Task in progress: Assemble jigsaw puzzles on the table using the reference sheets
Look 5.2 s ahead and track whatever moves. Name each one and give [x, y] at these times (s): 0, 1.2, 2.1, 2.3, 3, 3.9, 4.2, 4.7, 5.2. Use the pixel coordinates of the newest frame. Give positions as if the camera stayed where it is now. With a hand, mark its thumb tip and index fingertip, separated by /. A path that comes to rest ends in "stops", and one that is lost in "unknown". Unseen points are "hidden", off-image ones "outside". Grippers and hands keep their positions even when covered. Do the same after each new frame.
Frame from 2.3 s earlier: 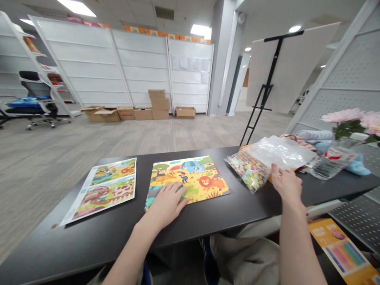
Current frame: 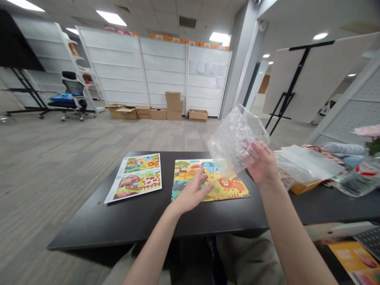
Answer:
teal and green puzzle section: [183, 192] [183, 192] [194, 191] [193, 190] [190, 191] [190, 192] [192, 191] [193, 192] [196, 190]
left hand: [212, 184]/[206, 170] [122, 182]/[124, 173] [190, 202]/[192, 193] [192, 198]/[193, 191] [189, 203]/[190, 190] [184, 203]/[189, 191] [186, 201]/[189, 189] [183, 202]/[190, 191] [196, 197]/[199, 184]

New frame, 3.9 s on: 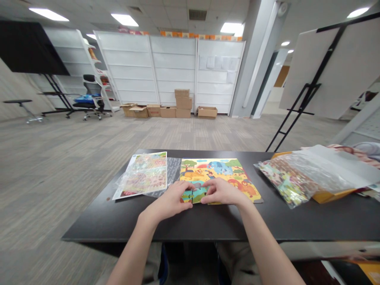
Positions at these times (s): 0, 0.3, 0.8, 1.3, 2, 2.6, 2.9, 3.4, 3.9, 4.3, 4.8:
clear plastic bag: [149, 177] [149, 177] [149, 177] [149, 177] [149, 177] [153, 173] [180, 170] [183, 172] [185, 170] [192, 169] [193, 171]
teal and green puzzle section: [195, 194] [197, 193] [199, 194] [202, 192] [208, 191] [206, 187] [199, 180] [198, 183] hidden hidden hidden
left hand: [190, 204]/[195, 192] [191, 202]/[195, 190] [188, 203]/[196, 191] [202, 199]/[206, 186] [188, 178]/[187, 172] [170, 176]/[171, 179] [185, 176]/[186, 177] [193, 176]/[196, 178] [187, 168]/[189, 170] [194, 165]/[195, 167] [192, 165]/[194, 167]
right hand: [202, 203]/[201, 190] [210, 200]/[207, 185] [210, 203]/[206, 187] [211, 202]/[206, 186] [208, 188]/[209, 185] [208, 181]/[209, 179] [202, 175]/[203, 172] [196, 177]/[196, 174] [214, 205]/[213, 189] [210, 202]/[214, 194] [214, 200]/[216, 199]

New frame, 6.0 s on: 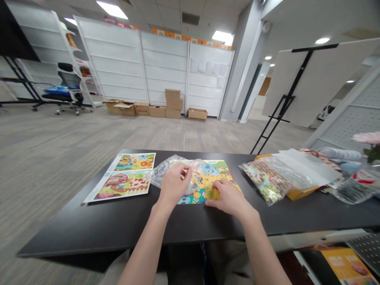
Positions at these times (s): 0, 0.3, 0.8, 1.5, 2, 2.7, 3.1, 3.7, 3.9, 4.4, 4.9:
yellow puzzle section: [214, 194] [212, 193] [213, 192] [212, 194] [213, 193] [214, 192] [214, 192] [213, 190] [206, 183] [193, 180] hidden
left hand: [189, 170]/[191, 172] [191, 171]/[193, 174] [191, 173]/[193, 175] [185, 175]/[186, 177] [185, 175]/[186, 178] [185, 176]/[187, 178] [185, 176]/[186, 179] [185, 176]/[187, 179] [186, 176]/[187, 179] [188, 176]/[191, 178] [208, 184]/[211, 180]
right hand: [209, 203]/[213, 192] [208, 199]/[213, 192] [207, 195]/[214, 191] [208, 203]/[210, 190] [211, 207]/[208, 190] [212, 201]/[208, 187] [211, 202]/[206, 184] [208, 194]/[209, 187] [210, 188]/[212, 186] [193, 174]/[198, 176] [227, 173]/[227, 173]

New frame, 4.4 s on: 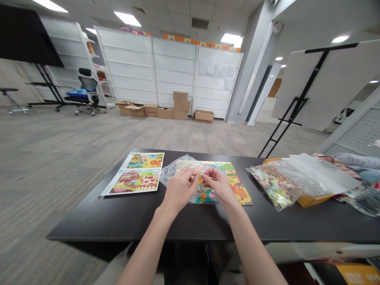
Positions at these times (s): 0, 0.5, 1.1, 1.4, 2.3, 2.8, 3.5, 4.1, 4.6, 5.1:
clear plastic bag: [184, 174] [182, 177] [184, 182] [184, 182] [184, 182] [184, 182] [184, 182] [182, 176] stops
orange leaf-patterned puzzle section: [242, 199] [242, 199] [240, 197] [239, 195] [242, 192] [236, 179] [224, 179] [217, 181] [206, 181] hidden
left hand: [196, 176]/[198, 178] [215, 184]/[219, 180] [235, 202]/[230, 195] [235, 199]/[232, 193] [233, 205]/[233, 188] [228, 192]/[226, 172] [221, 191]/[218, 174] [201, 178]/[202, 183] [201, 176]/[203, 177] [206, 181]/[207, 185]
right hand: [201, 174]/[205, 176] [234, 175]/[234, 175] [244, 192]/[248, 190] [242, 193]/[247, 193] [244, 189]/[247, 189] [241, 176]/[241, 178] [227, 177]/[228, 174] [223, 178]/[225, 178] [199, 180]/[197, 179] [235, 184]/[241, 183]

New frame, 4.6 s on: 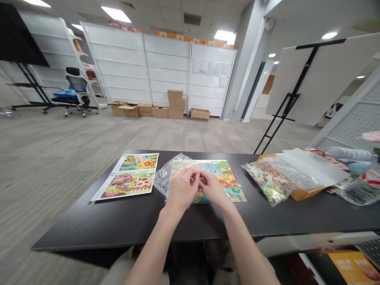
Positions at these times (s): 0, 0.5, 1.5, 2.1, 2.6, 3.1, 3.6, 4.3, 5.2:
lion puzzle section: [226, 184] [226, 184] [226, 184] [226, 184] [222, 184] [220, 182] [220, 182] [221, 182] [206, 179]
left hand: [196, 176]/[198, 177] [201, 181]/[202, 184] [199, 175]/[202, 176] [202, 185]/[203, 183] [203, 187]/[202, 189] [202, 187]/[201, 190] [201, 187]/[201, 190] [202, 186]/[202, 190] [199, 174]/[201, 174]
right hand: [194, 180]/[192, 179] [231, 181]/[237, 180] [207, 177]/[209, 177] [227, 178]/[227, 178] [220, 185]/[224, 178] [222, 180]/[222, 175] [221, 181]/[222, 175] [222, 181]/[223, 175] [197, 180]/[197, 177]

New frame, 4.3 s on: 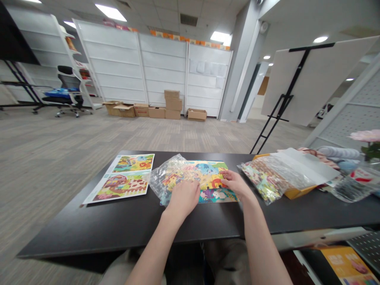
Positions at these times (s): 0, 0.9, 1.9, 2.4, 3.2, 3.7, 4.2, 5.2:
clear plastic bag: [172, 179] [172, 177] [173, 179] [146, 140] [125, 182] stops
safari animal jigsaw puzzle: [204, 173] [204, 173] [202, 175] [195, 176] [196, 177] stops
lion puzzle section: [216, 182] [201, 179] hidden hidden hidden hidden hidden hidden
left hand: [197, 186]/[198, 190] [194, 175]/[197, 175] [165, 154]/[166, 153] [135, 105]/[135, 106] [171, 171]/[174, 166] [205, 203]/[204, 185] [201, 199]/[203, 185] [201, 192]/[205, 171]
right hand: [218, 181]/[219, 175] [193, 180]/[193, 178] [207, 189]/[210, 181] [209, 190]/[212, 190] [215, 190]/[215, 183] [215, 194]/[215, 183] [214, 186]/[214, 179] [207, 181]/[211, 180]

